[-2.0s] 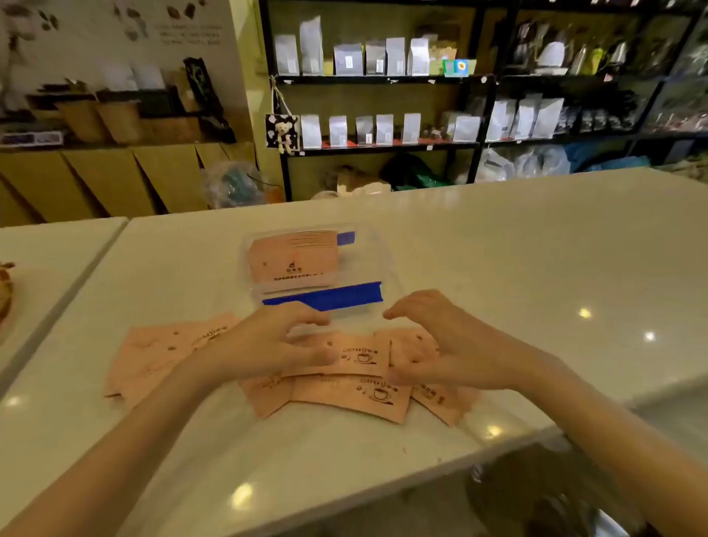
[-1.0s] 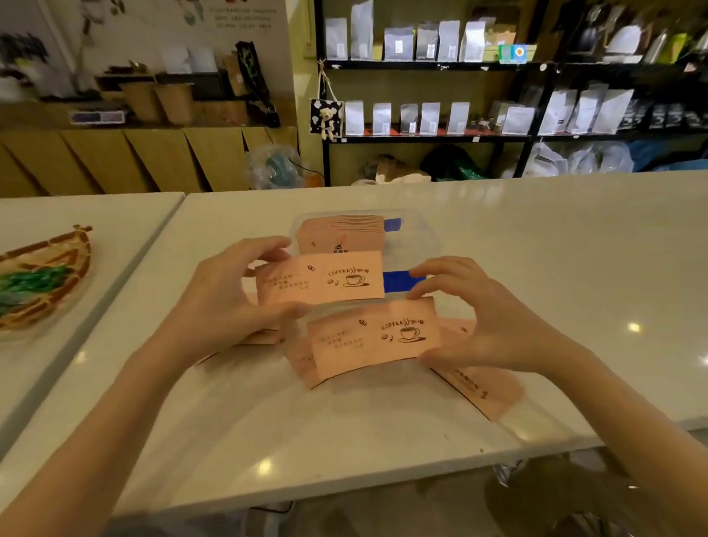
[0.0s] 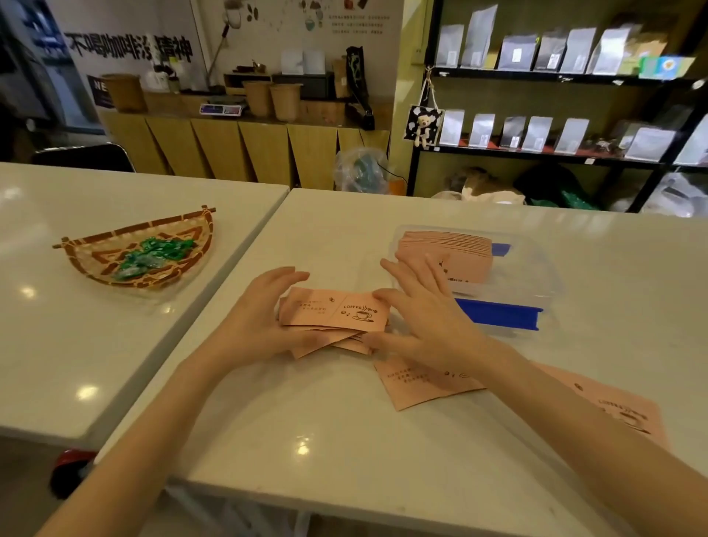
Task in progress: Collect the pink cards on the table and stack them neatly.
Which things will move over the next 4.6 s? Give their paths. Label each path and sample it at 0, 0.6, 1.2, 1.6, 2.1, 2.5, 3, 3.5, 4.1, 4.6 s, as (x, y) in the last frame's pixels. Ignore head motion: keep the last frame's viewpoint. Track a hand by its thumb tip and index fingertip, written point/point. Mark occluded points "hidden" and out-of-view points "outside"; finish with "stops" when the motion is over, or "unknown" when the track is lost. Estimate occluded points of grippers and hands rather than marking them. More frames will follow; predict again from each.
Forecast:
pink card with logo and text: (580, 445) (580, 445) (577, 433) (587, 375) (410, 297) (326, 314) hidden hidden hidden hidden
pink card with coffee cup print: (606, 406) (606, 406) (640, 412) (666, 345) (485, 222) (340, 279) (333, 316) (323, 316) stops
pink card with coffee cup print: (426, 381) (426, 381) (426, 381) (426, 381) (426, 381) (426, 381) (426, 381) (426, 381) (453, 354) (415, 296)
left hand: (331, 338)/(314, 269) (554, 425)/(569, 343) (556, 435)/(566, 366) (559, 392)/(560, 305) (390, 324)/(378, 250) (320, 328)/(306, 275) (328, 354)/(310, 268) (440, 404)/(418, 343) (442, 382)/(425, 327) (393, 329)/(378, 272)
right hand: (361, 331)/(363, 284) (592, 377)/(585, 331) (635, 440)/(625, 380) (655, 379)/(657, 312) (488, 263)/(513, 209) (362, 307)/(373, 256) (360, 340)/(362, 286) (456, 384)/(448, 333) (478, 376)/(473, 326) (442, 310)/(434, 263)

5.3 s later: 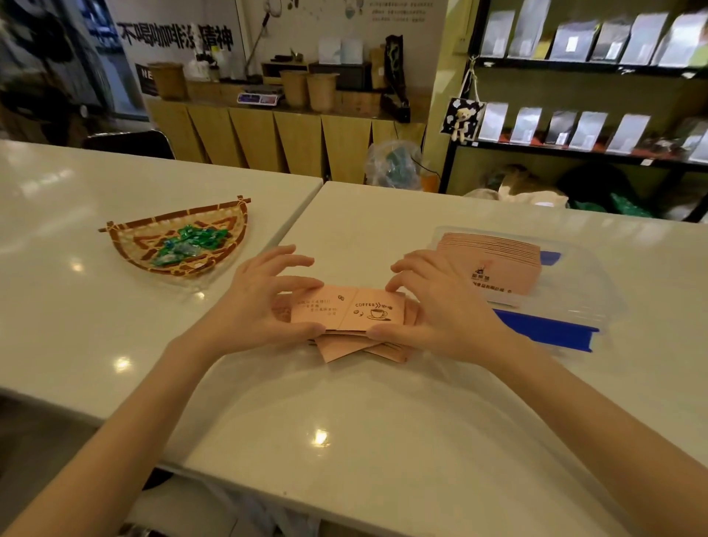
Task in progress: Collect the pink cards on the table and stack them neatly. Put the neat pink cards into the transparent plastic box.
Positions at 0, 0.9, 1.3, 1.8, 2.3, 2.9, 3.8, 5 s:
stack of pink cards: (352, 332) (338, 318) (339, 323) (343, 339) (505, 377) (529, 403) (535, 397) (557, 402)
left hand: (330, 327)/(330, 280) (327, 315)/(345, 288) (327, 322)/(343, 297) (330, 338)/(351, 292) (440, 365)/(466, 303) (420, 377)/(427, 310) (472, 396)/(460, 336) (451, 381)/(458, 339)
right hand: (365, 331)/(377, 287) (366, 327)/(372, 309) (367, 336)/(373, 314) (374, 357)/(380, 316) (483, 385)/(483, 329) (515, 408)/(519, 332) (477, 405)/(492, 332) (528, 400)/(516, 346)

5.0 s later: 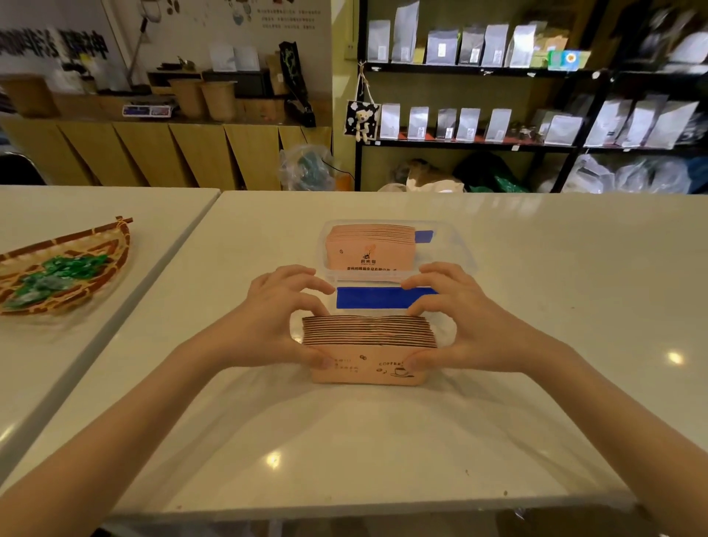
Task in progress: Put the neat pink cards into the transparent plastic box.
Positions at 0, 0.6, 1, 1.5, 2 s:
stack of pink cards: (367, 347) (376, 240) (374, 260) stops
left hand: (337, 358)/(341, 319) (347, 248)/(344, 216) (348, 270)/(348, 251) (348, 263)/(351, 237) (353, 268)/(350, 248)
right hand: (399, 359)/(390, 315) (404, 249)/(406, 217) (398, 268)/(396, 249) (397, 261)/(392, 238) (393, 261)/(391, 240)

